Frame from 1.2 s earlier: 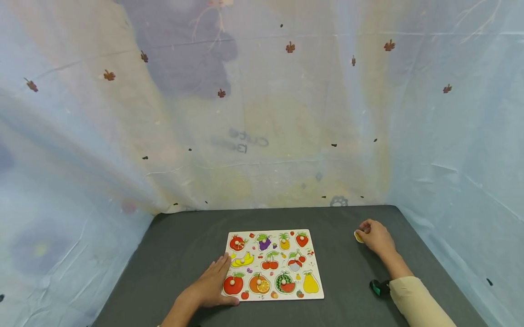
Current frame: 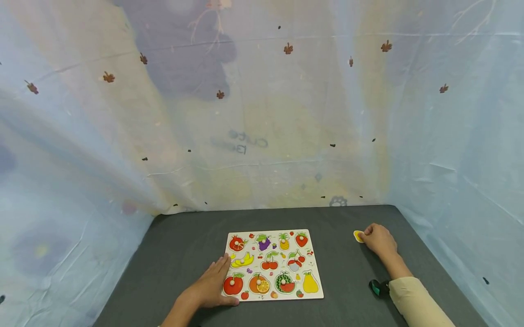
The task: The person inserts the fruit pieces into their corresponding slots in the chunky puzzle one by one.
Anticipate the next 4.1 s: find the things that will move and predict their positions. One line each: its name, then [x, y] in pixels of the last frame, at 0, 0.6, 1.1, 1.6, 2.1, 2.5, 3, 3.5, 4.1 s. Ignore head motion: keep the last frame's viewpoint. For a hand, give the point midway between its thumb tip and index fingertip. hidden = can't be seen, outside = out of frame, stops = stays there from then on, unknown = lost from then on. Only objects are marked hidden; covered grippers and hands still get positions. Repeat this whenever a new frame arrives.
yellow pear puzzle piece: [359, 236] [350, 238] [336, 240] [326, 245] [317, 253] [311, 265] [309, 278] [309, 283] [310, 284]
right hand: [362, 237] [351, 238] [337, 241] [325, 247] [316, 254] [309, 268] [306, 280] [306, 285] [307, 287]

